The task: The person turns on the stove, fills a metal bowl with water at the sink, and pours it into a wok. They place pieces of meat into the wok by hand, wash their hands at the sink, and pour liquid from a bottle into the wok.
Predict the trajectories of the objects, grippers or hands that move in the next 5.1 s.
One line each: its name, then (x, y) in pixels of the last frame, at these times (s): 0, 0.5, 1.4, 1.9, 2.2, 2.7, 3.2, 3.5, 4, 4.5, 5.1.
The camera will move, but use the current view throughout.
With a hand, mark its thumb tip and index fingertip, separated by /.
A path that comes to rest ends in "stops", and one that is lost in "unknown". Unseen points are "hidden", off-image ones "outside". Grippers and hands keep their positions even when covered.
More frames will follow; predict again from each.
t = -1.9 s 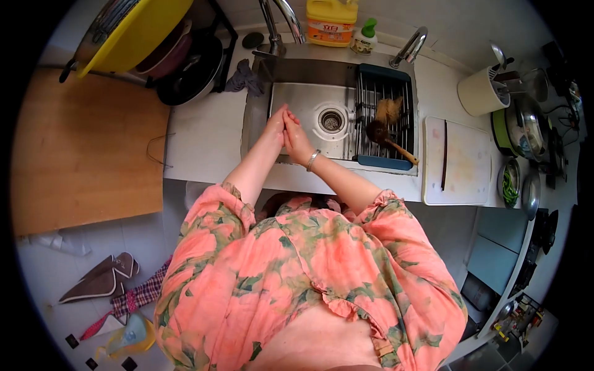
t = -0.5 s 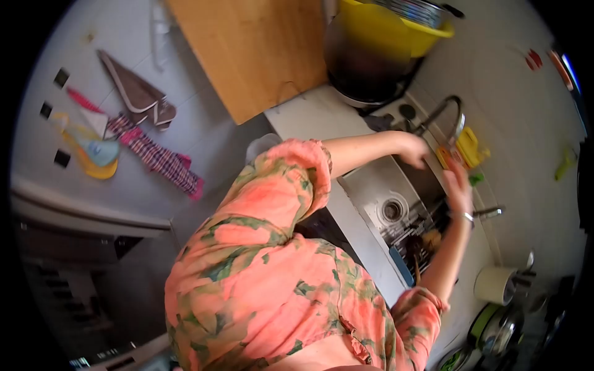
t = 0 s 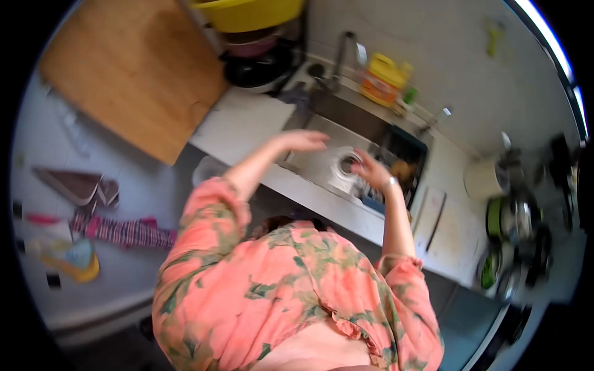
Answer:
left hand: (318, 140)/(318, 129) (294, 176)/(299, 166) (280, 169)/(282, 152) (350, 260)/(365, 247) (407, 320)/(419, 310) (459, 347)/(463, 341) outside outside outside outside outside
right hand: (360, 160)/(361, 148) (348, 198)/(344, 184) (319, 229)/(332, 216) (354, 325)/(365, 316) (389, 357)/(398, 353) outside outside outside outside outside outside

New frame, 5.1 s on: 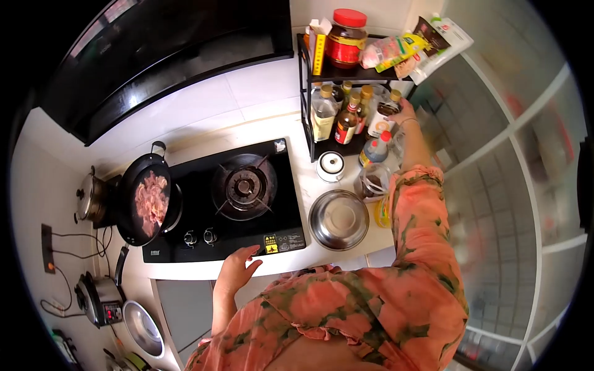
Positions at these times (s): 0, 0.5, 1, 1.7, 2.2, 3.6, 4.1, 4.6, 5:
clear cooking wine bottle with gold cap and white label: (383, 117) (389, 114) (409, 113) (235, 295) (196, 296) (152, 232) (136, 197) (132, 179) (130, 175)
left hand: (260, 260)/(258, 245) (282, 254)/(279, 240) (349, 235)/(350, 204) (198, 303)/(192, 294) (148, 287)/(158, 289) (106, 244)/(102, 232) (93, 207)/(92, 201) (93, 195)/(93, 189) (93, 192)/(92, 186)
right hand: (385, 113)/(398, 93) (389, 115)/(402, 97) (425, 118)/(433, 74) (214, 310)/(206, 281) (178, 316)/(168, 292) (141, 252)/(131, 229) (129, 217)/(115, 197) (126, 201)/(111, 183) (124, 195)/(108, 179)

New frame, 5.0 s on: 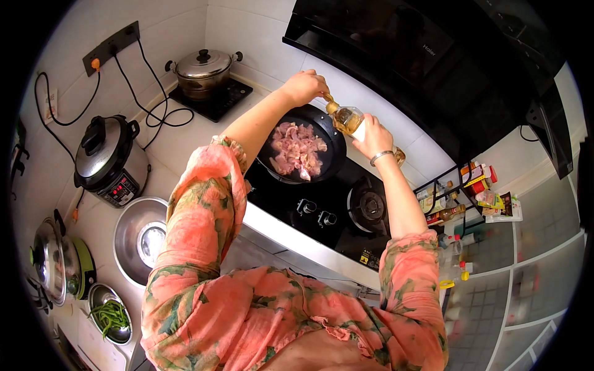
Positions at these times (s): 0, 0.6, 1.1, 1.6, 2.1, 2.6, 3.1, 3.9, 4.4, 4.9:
clear cooking wine bottle with gold cap and white label: (358, 128) (360, 124) (363, 123) (383, 168) (443, 241) (498, 240) (489, 237) (463, 229) (467, 234) hidden
left hand: (321, 93)/(326, 90) (320, 89)/(325, 86) (324, 87)/(330, 85) (388, 130)/(398, 118) (454, 233)/(464, 210) (504, 237)/(512, 232) (494, 234)/(499, 226) (469, 227)/(470, 221) (460, 255)/(460, 251) (286, 315)/(283, 311)
right hand: (358, 139)/(365, 115) (360, 133)/(366, 109) (362, 133)/(371, 110) (375, 167)/(398, 155) (426, 240)/(448, 235) (487, 236)/(502, 233) (496, 284)/(510, 284) (455, 320)/(460, 318) (452, 296)/(452, 292) (371, 289)/(369, 286)

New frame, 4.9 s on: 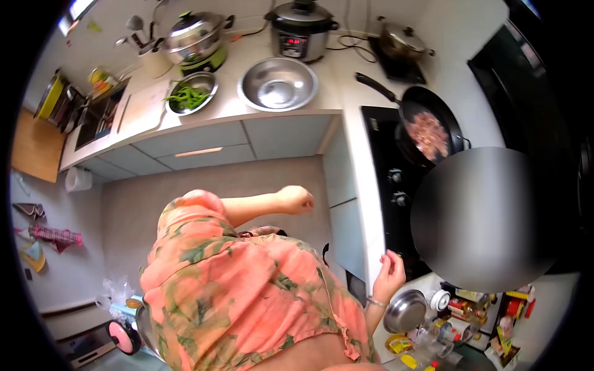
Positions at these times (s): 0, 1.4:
left hand: (308, 208)/(308, 204) (141, 191)/(142, 205)
right hand: (388, 255)/(389, 251) (170, 118)/(180, 119)

